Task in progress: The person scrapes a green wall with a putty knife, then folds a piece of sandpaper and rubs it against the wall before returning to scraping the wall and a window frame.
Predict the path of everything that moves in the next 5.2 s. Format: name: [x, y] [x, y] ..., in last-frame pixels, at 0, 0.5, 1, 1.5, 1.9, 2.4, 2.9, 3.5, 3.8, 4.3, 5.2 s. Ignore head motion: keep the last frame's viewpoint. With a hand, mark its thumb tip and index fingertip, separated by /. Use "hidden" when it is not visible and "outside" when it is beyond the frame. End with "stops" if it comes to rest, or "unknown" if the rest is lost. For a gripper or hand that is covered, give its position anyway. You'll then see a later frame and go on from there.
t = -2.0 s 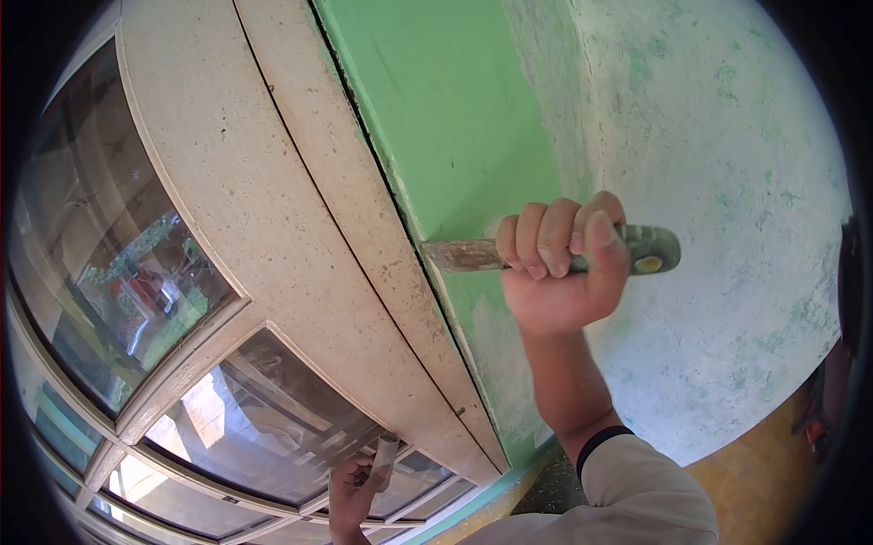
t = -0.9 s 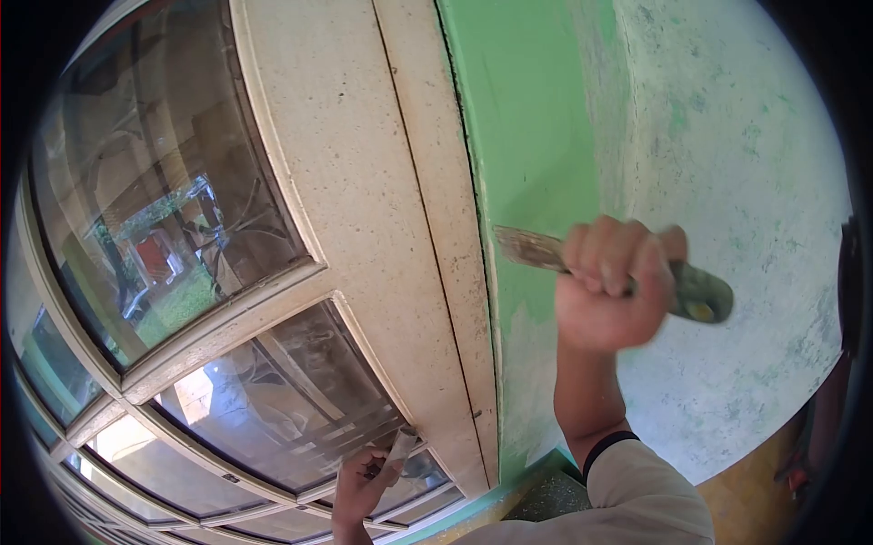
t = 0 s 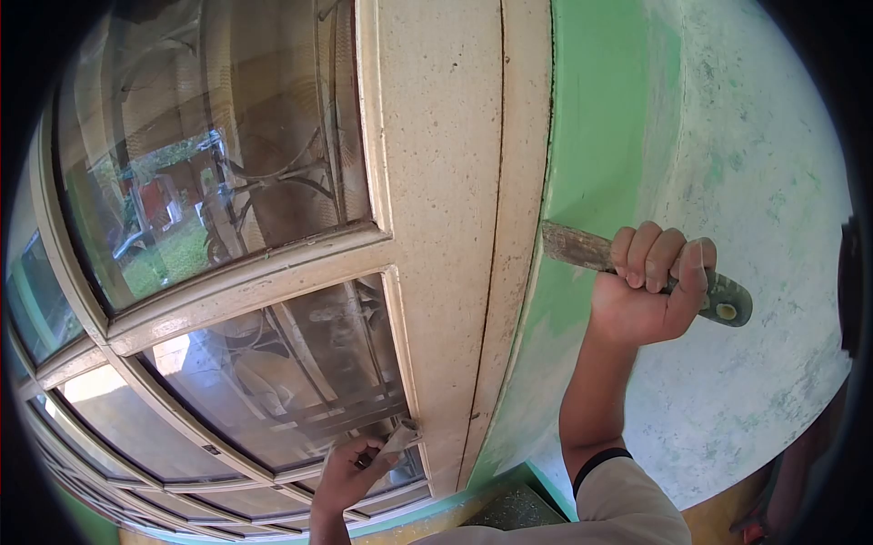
putty knife with green handle: [647, 271] [677, 295] [642, 310] [637, 327] [525, 450] [597, 431] [547, 522] [551, 536] outside outside outside
rolled piece of sandpaper: [398, 441] [399, 440] [398, 441] [398, 443] [399, 442] [398, 447] [402, 453] [398, 451] [450, 499] hidden hidden
left hand: [394, 459]/[390, 454] [393, 458]/[388, 455] [392, 460]/[388, 456] [393, 460]/[389, 457] [395, 460]/[390, 457] [392, 462]/[387, 456] [394, 465]/[392, 455] [390, 464]/[387, 458] [450, 514]/[447, 499] outside outside
right hand: [696, 250]/[683, 274] [741, 301]/[721, 319] [692, 299]/[675, 316] [661, 320]/[657, 326] [514, 462]/[526, 450] [591, 466]/[587, 437] [541, 522]/[539, 530] [548, 537]/outside outside outside outside

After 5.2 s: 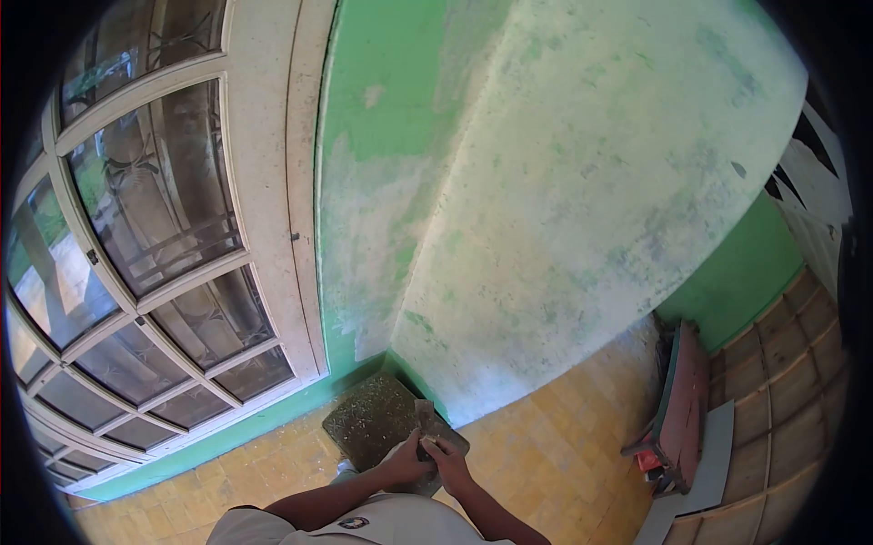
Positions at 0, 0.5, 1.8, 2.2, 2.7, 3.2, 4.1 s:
putty knife with green handle: [427, 436] [409, 392] [431, 406] [414, 400] [388, 365] [452, 293] [468, 238]
rolled piece of sandpaper: hidden hidden hidden hidden [301, 374] [178, 271] [187, 267]
left hand: [436, 464]/[418, 428] [409, 422]/[410, 391] [437, 426]/[424, 396] [427, 414]/[406, 391] [315, 383]/[296, 371] [184, 276]/[177, 268] [187, 265]/[188, 261]
right hand: [426, 443]/[421, 440] [412, 402]/[407, 399] [447, 453]/[449, 439] [428, 439]/[427, 421] [426, 381]/[420, 379] [475, 277]/[469, 267] [517, 251]/[501, 249]

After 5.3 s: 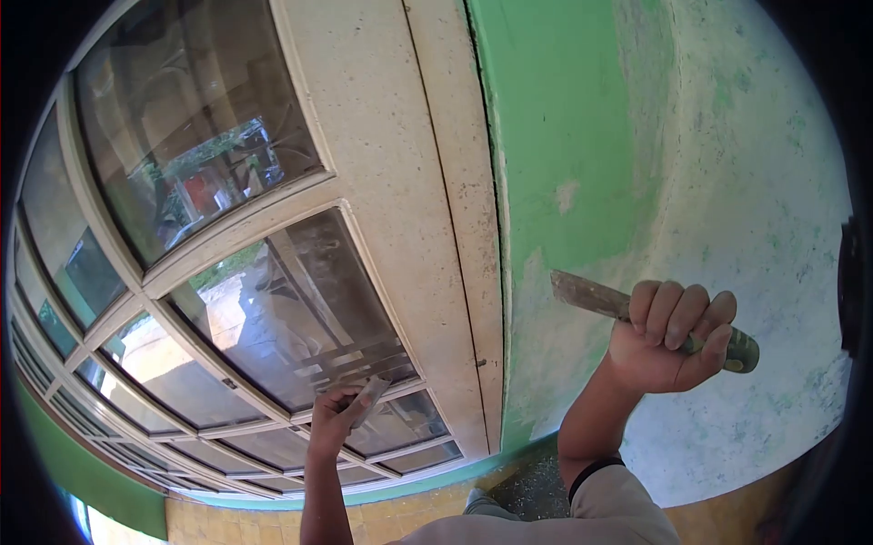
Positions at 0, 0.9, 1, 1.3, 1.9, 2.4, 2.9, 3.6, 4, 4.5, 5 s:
putty knife with green handle: [655, 319] [604, 239] [616, 248] [620, 247] [609, 232] [632, 240] [629, 227] [641, 238] [609, 224] [640, 241] [608, 223]
right hand: [732, 332]/[703, 333] [678, 237]/[651, 246] [701, 255]/[674, 260] [694, 256]/[671, 257] [675, 227]/[655, 238] [713, 247]/[695, 263] [704, 223]/[686, 238] [707, 234]/[689, 251] [675, 213]/[657, 228] [718, 247]/[696, 260] [676, 214]/[654, 231]

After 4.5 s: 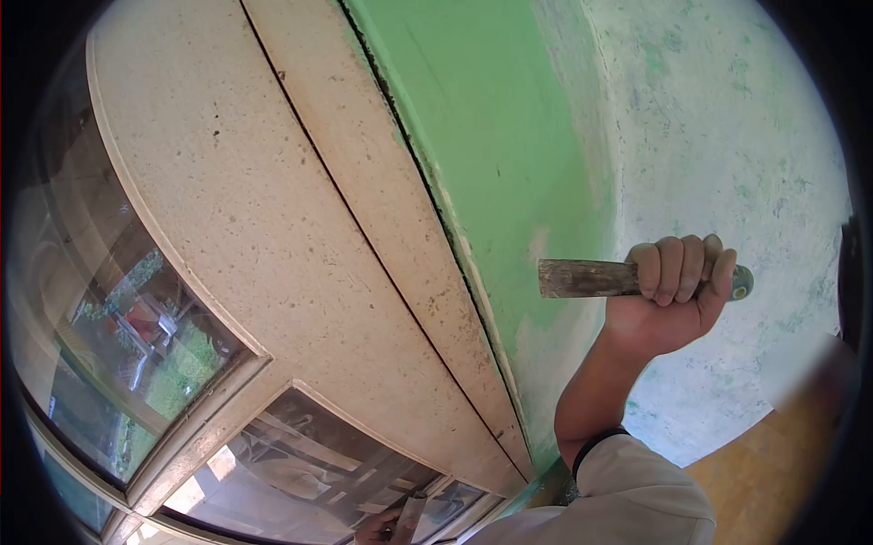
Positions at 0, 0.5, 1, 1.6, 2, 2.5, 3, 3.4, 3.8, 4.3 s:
putty knife with green handle: [645, 279] [613, 280] [636, 276] [639, 277] [605, 275] [640, 277] [614, 272] [631, 272] [636, 269] [624, 267]
right hand: [727, 256]/[711, 281] [685, 243]/[667, 273] [715, 246]/[699, 272] [718, 247]/[701, 272] [679, 233]/[661, 262] [724, 246]/[704, 275] [695, 231]/[677, 263] [705, 235]/[688, 262] [712, 240]/[687, 267] [704, 228]/[683, 255]

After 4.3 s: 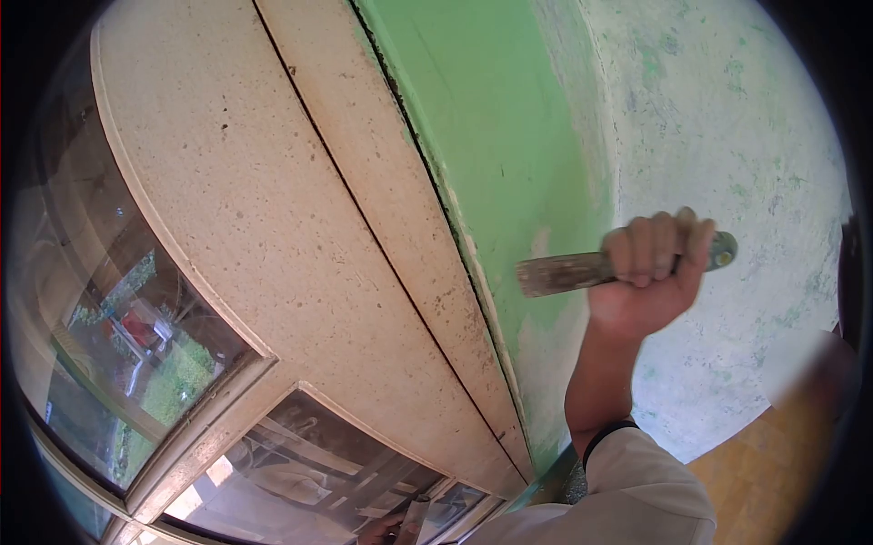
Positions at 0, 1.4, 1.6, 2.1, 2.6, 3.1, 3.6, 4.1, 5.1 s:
putty knife with green handle: [626, 264] [660, 266] [622, 266] [650, 264] [628, 264] [651, 267] [639, 293] [636, 300] [636, 284]
right hand: [703, 225]/[683, 251] [738, 240]/[715, 263] [700, 227]/[667, 257] [731, 234]/[700, 258] [703, 218]/[674, 254] [733, 240]/[704, 265] [733, 271]/[693, 294] [729, 276]/[690, 296] [727, 257]/[691, 278]

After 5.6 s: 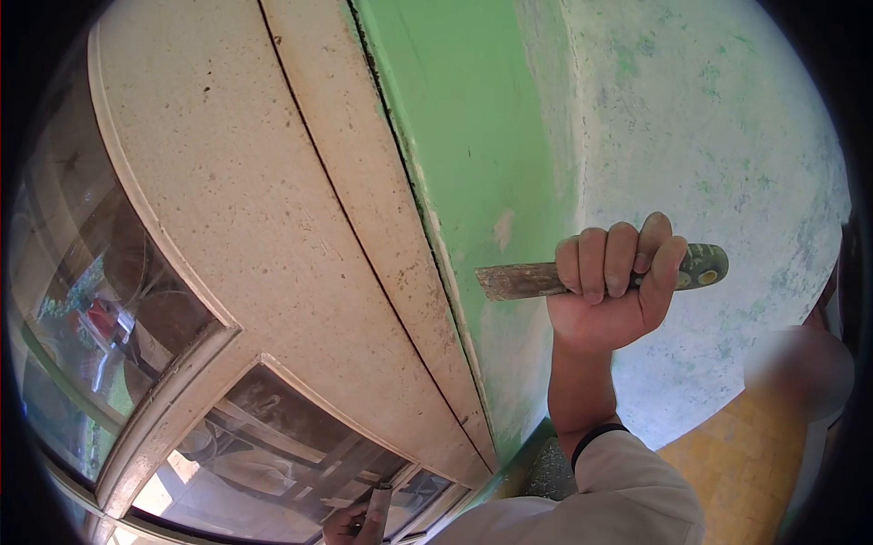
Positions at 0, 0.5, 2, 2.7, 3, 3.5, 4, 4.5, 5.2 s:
putty knife with green handle: [602, 275] [681, 310] [769, 278] [640, 205] [628, 208] [609, 207] [608, 208] [605, 209] [616, 211]
rolled piece of sandpaper: [378, 507] [396, 514] [447, 450] [458, 445] stops
left hand: [375, 510]/[379, 505] [393, 518]/[389, 511] [444, 456]/[439, 448] [453, 461]/[446, 449] stops
right hand: [682, 244]/[647, 270] [744, 280]/[712, 305] [807, 285]/[776, 280] [695, 185]/[669, 202] [694, 187]/[668, 205] [672, 181]/[644, 203] [676, 180]/[642, 201] [677, 187]/[640, 206] [689, 188]/[654, 205]

